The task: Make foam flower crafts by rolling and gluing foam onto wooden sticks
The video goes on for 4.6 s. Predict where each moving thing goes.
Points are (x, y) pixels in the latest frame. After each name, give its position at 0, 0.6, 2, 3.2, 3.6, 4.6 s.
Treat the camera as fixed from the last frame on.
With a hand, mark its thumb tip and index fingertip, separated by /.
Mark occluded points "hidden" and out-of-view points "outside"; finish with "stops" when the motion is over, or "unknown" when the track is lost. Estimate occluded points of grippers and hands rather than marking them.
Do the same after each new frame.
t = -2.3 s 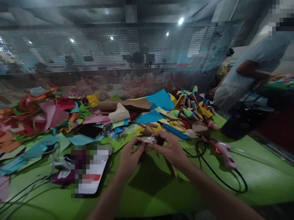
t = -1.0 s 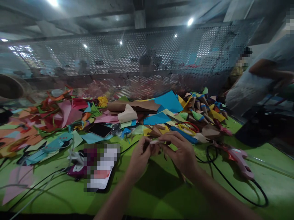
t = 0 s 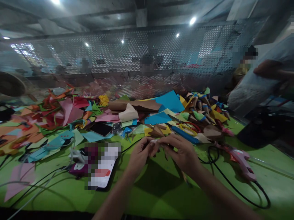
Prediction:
small plastic packet of pink clay: (153, 142) (156, 145) (156, 144) (157, 143) (135, 132) (135, 141)
tiny pale pink clay ball: hidden hidden hidden (161, 142) (170, 136) hidden
left hand: (156, 140)/(156, 146) (159, 143)/(156, 150) (158, 143)/(155, 146) (153, 147)/(155, 147) (138, 132)/(136, 130) (155, 131)/(158, 127)
right hand: (163, 143)/(157, 143) (160, 146)/(156, 145) (159, 144)/(160, 143) (161, 143)/(162, 141) (171, 136)/(173, 133) (161, 147)/(153, 140)

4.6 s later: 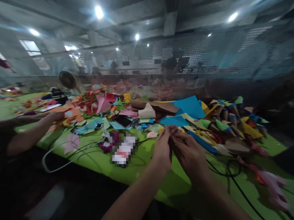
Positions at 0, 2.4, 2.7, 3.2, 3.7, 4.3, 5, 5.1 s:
right hand: (174, 144)/(167, 136) (155, 166)/(154, 138) (157, 158)/(159, 133) (151, 169)/(152, 139) (176, 138)/(169, 123) (150, 174)/(149, 141) (152, 164)/(154, 135) (148, 174)/(149, 141)

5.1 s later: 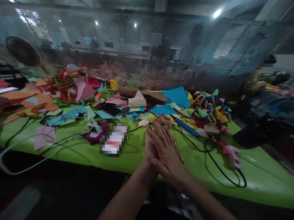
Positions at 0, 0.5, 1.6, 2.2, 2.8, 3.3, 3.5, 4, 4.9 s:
brown paper cone with blue swirl top: (154, 133) (154, 133) (154, 133) (154, 133) (154, 133) (157, 132) (155, 127) (165, 130) (168, 133)
tiny pale pink clay ball: hidden hidden hidden (164, 148) (174, 132) (180, 120) (180, 120) (184, 118) (179, 121)
left hand: (154, 133)/(157, 118) (149, 150)/(151, 123) (160, 135)/(174, 133) (153, 130)/(164, 131) (157, 130)/(155, 124) (154, 137)/(152, 133) (153, 134)/(151, 128) (167, 132)/(163, 127) (169, 138)/(165, 131)
right hand: (148, 158)/(146, 127) (147, 159)/(143, 128) (161, 133)/(159, 113) (164, 149)/(162, 145) (180, 123)/(180, 120) (180, 121)/(181, 119) (181, 121)/(182, 119) (184, 118)/(184, 117) (180, 121)/(179, 120)

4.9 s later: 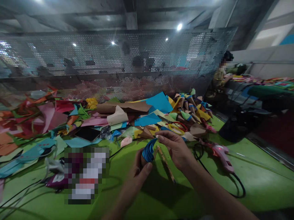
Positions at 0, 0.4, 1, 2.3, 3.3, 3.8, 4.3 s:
brown paper cone with blue swirl top: (147, 156) (147, 155) (147, 156) (148, 161) (148, 157) (149, 157) hidden
left hand: (150, 160)/(148, 148) (145, 155)/(147, 147) (147, 155)/(149, 147) (143, 156)/(155, 159) (150, 160)/(147, 149) (151, 160)/(148, 148) unknown
right hand: (158, 137)/(158, 134) (157, 137)/(157, 135) (155, 138)/(155, 137) (157, 143)/(157, 141) (158, 137)/(155, 137) (156, 140)/(156, 140) (156, 142)/(155, 139)

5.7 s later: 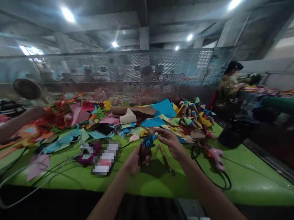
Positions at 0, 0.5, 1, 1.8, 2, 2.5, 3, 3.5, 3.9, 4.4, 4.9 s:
brown paper cone with blue swirl top: (147, 146) (143, 143) (144, 144) (154, 150) (153, 149) (155, 150) stops
left hand: (144, 140)/(155, 147) (140, 139)/(151, 147) (144, 143)/(146, 144) (153, 150)/(154, 145) (153, 150)/(153, 146) (154, 152)/(153, 146) (151, 150)/(157, 148) (148, 145)/(156, 156) (147, 145)/(157, 155) (150, 147)/(155, 147) (149, 147)/(157, 150)
right hand: (158, 137)/(155, 131) (168, 130)/(160, 133) (161, 133)/(157, 132) (157, 136)/(158, 136) (158, 136)/(157, 135) (157, 137)/(156, 133) (158, 137)/(158, 134) (159, 136)/(157, 132) stops

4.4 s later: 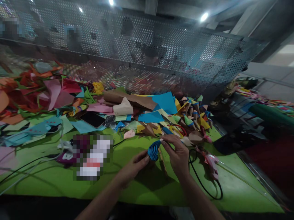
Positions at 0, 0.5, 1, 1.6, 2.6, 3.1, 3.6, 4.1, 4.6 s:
small plastic packet of pink clay: (130, 134) (130, 134) (130, 134) (130, 134) (130, 134) (130, 134) (130, 134) (129, 131) (146, 123)
brown paper cone with blue swirl top: (153, 155) (153, 156) (154, 156) (150, 149) (144, 146) (147, 150) (148, 155) (145, 156) (145, 156)
left hand: (150, 156)/(155, 152) (150, 156)/(156, 157) (151, 159)/(155, 153) (146, 152)/(148, 147) (143, 151)/(140, 142) (145, 157)/(143, 146) (149, 158)/(145, 149) (133, 135)/(130, 132) (148, 127)/(144, 122)
right hand: (162, 141)/(161, 139) (164, 141)/(161, 138) (164, 141)/(161, 140) (165, 137)/(162, 133) (162, 149)/(156, 145) (190, 195)/(188, 197) (213, 208)/(205, 197) (190, 182)/(186, 178) (153, 150)/(151, 147)

